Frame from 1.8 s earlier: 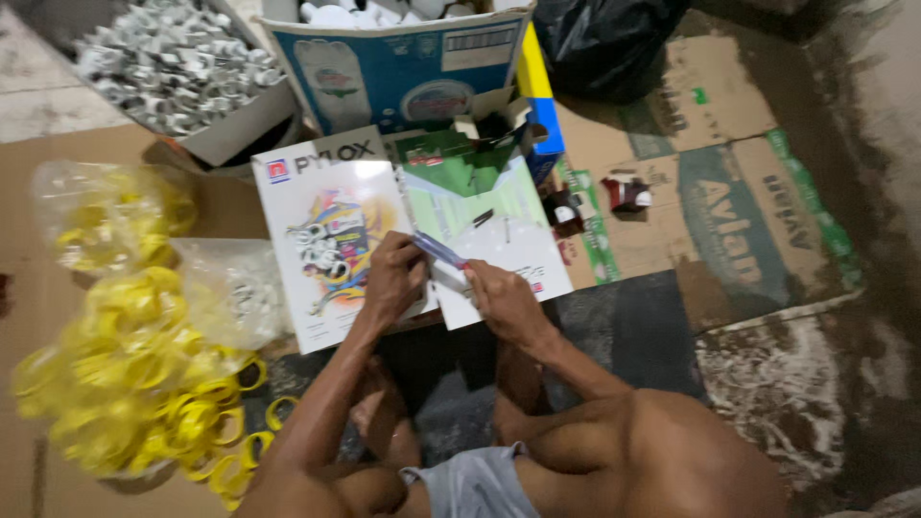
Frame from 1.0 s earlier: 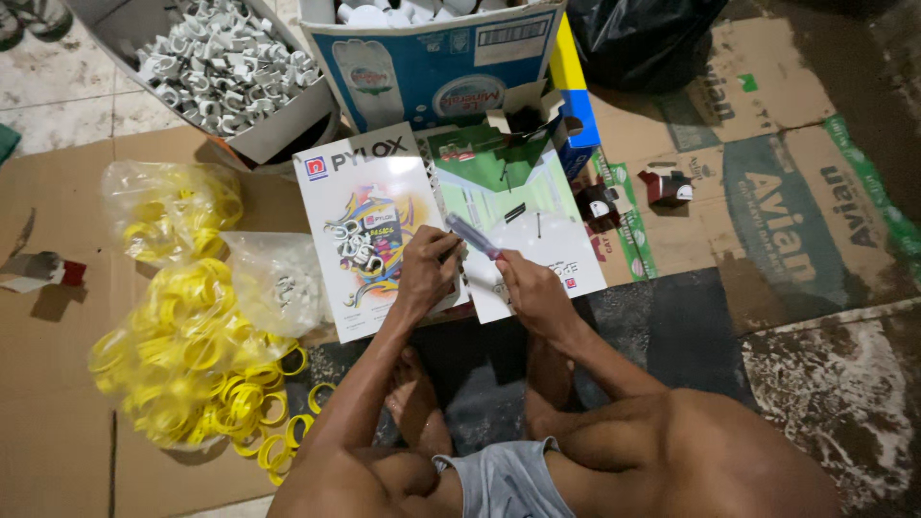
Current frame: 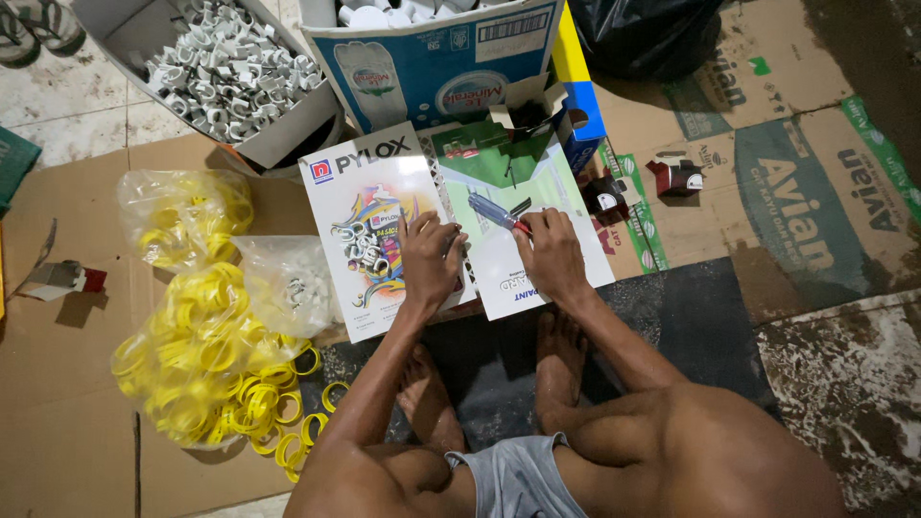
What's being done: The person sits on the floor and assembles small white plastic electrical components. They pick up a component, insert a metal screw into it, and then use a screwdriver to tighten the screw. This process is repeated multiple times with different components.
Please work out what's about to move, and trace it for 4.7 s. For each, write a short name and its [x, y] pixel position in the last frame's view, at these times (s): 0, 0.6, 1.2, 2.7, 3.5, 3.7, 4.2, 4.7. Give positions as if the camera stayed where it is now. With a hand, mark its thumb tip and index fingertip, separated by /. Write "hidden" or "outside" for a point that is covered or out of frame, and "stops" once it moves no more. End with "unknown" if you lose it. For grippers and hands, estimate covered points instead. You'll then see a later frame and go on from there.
small white plastic cable clip: [462, 236] [467, 238] [411, 195] hidden hidden hidden hidden hidden
left hand: [465, 238]/[458, 230] [471, 240]/[466, 233] [417, 199]/[409, 192] [391, 223]/[377, 203] [455, 243]/[463, 224] [457, 252]/[465, 228] [473, 239]/[461, 231] [477, 239]/[466, 227]
right hand: [513, 231]/[521, 221] [511, 226]/[516, 216] [512, 229]/[519, 217] [511, 230]/[518, 217] [513, 230]/[520, 218] [513, 229]/[519, 218] [550, 211]/[551, 201] [542, 220]/[548, 208]

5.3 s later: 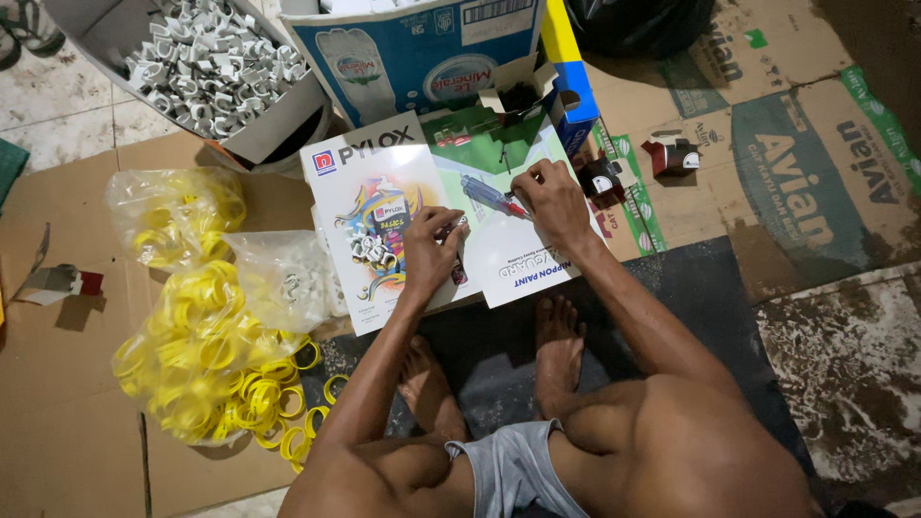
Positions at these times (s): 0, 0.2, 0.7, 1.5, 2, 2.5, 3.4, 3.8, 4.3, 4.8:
blue-handled screwdriver with red collar: [511, 209] [511, 209] [511, 209] [511, 209] [511, 209] [511, 209] [496, 197] [493, 218] [486, 228] [485, 218]
thin dark metal screw: [509, 194] [516, 192] [467, 215] [463, 217] [462, 216] [463, 218] [464, 222] [464, 221] hidden hidden
right hand: [519, 189]/[519, 189] [521, 180]/[521, 181] [470, 217]/[470, 212] [468, 220]/[471, 216] [467, 218]/[458, 205] [464, 223]/[454, 216] [497, 206]/[498, 191] [496, 230]/[487, 205] [492, 239]/[470, 211] [490, 226]/[477, 203]

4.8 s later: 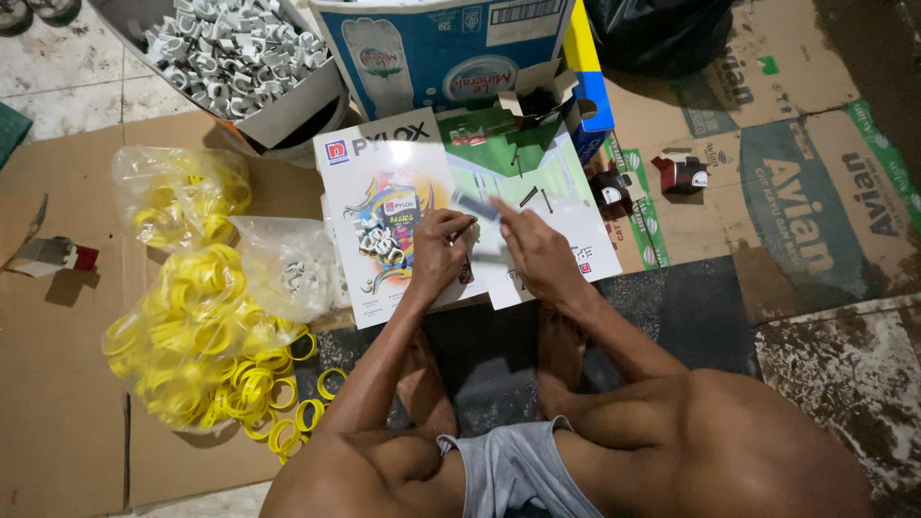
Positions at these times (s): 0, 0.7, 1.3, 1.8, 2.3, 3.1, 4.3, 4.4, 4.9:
blue-handled screwdriver with red collar: [501, 217] [500, 225] [506, 213] [501, 220] [512, 215] [518, 204] stops
small white plastic cable clip: [476, 224] [475, 225] [474, 225] [474, 227] [459, 211] [421, 177] [181, 74] hidden hidden
thin dark metal screw: hidden hidden [474, 221] [466, 214] [457, 207] [421, 174] hidden hidden hidden
left hand: [472, 229]/[478, 222] [469, 228]/[473, 224] [471, 229]/[477, 221] [471, 227]/[477, 222] [466, 216]/[454, 190] [425, 180]/[408, 164] [197, 83]/[175, 68] [204, 102]/[182, 77] [387, 208]/[375, 194]
right hand: [505, 226]/[493, 202] [505, 238]/[489, 208] [507, 223]/[498, 192] [502, 229]/[492, 206] [509, 223]/[506, 203] [533, 194]/[535, 189] stops

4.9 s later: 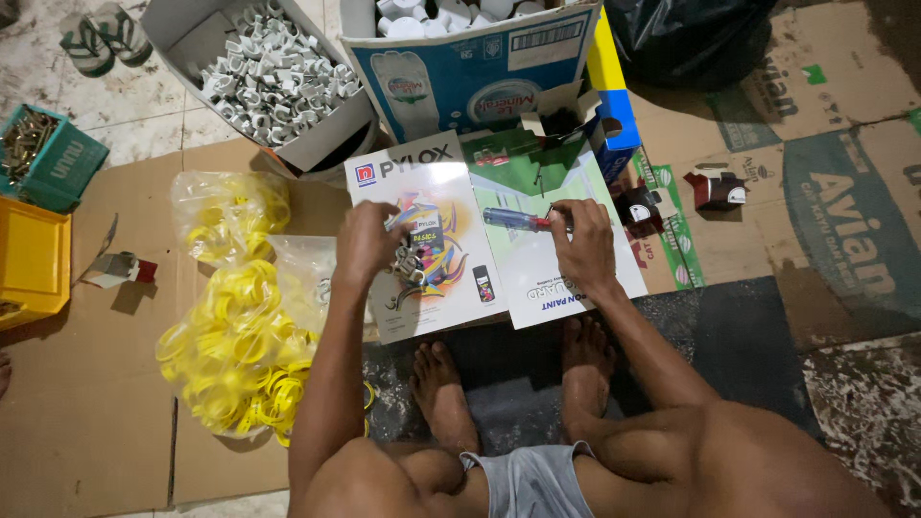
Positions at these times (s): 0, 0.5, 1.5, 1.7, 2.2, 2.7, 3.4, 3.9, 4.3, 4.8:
small white plastic cable clip: hidden hidden hidden [452, 235] [487, 239] [497, 251] stops
thin dark metal screw: hidden [556, 203] [554, 197] [547, 201] [546, 211] [514, 238] [500, 245] stops
left hand: [410, 227]/[399, 214] [415, 250]/[415, 243] [446, 243]/[434, 233] [455, 238]/[454, 228] [488, 251]/[489, 229] [502, 256]/[500, 246] [500, 256]/[500, 249] stops
right hand: [553, 213]/[555, 206] [571, 208]/[564, 203] [563, 206]/[564, 200] [556, 210]/[558, 204] [556, 218]/[556, 212] [520, 240]/[516, 231] [503, 249]/[500, 246] [502, 253]/[499, 249] [500, 256]/[503, 253] [499, 259]/[505, 256]

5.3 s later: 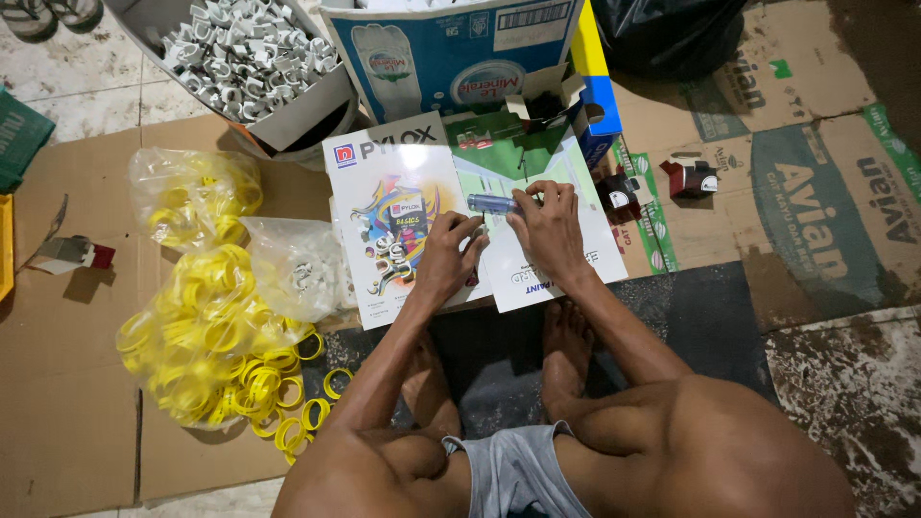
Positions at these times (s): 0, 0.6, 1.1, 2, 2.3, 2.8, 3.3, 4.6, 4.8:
blue-handled screwdriver with red collar: [520, 207] [507, 215] [505, 224] [505, 224] [506, 217] [504, 222] [502, 227] [530, 209] [531, 209]
left hand: [484, 237]/[482, 221] [474, 237]/[477, 224] [474, 239]/[476, 232] [468, 240]/[473, 226] [463, 244]/[471, 227] [462, 243]/[471, 229] [463, 242]/[471, 231] [473, 234]/[469, 222] [473, 234]/[470, 220]
right hand: [511, 215]/[516, 197] [503, 223]/[499, 204] [500, 230]/[495, 212] [504, 229]/[498, 215] [507, 222]/[499, 210] [501, 225]/[496, 215] [498, 229]/[492, 222] [525, 213]/[528, 199] [524, 211]/[526, 199]

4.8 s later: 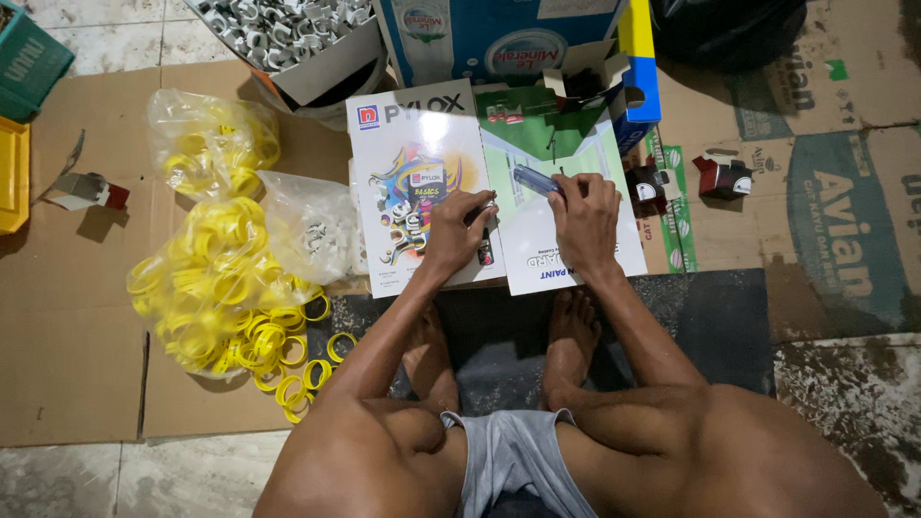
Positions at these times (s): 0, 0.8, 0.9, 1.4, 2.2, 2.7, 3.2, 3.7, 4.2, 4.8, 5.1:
small white plastic cable clip: [492, 204] [486, 194] [487, 192] [441, 150] [233, 5] hidden hidden hidden hidden hidden hidden
small white plastic cable clip: hidden hidden hidden hidden hidden hidden hidden hidden [484, 217] [476, 194] [478, 196]
thin dark metal screw: [494, 197] [486, 186] [485, 184] [440, 144] hidden hidden hidden hidden hidden hidden hidden
left hand: [496, 212]/[494, 197] [491, 201]/[488, 184] [491, 199]/[488, 185] [447, 152]/[435, 144] [238, 5]/[236, 10] [245, 37]/[232, 15] [419, 204]/[411, 190] [432, 224]/[433, 214] [488, 224]/[490, 212] [477, 191]/[478, 179] [468, 189]/[472, 171]
right hand: [552, 193]/[556, 180] [552, 195]/[555, 179] [551, 193]/[556, 178] [552, 194]/[556, 178] [553, 199]/[557, 177] [553, 194]/[559, 178] [554, 194]/[560, 177] [558, 193]/[562, 178] [558, 192]/[563, 177] [561, 188]/[561, 177] [581, 176]/[583, 164]

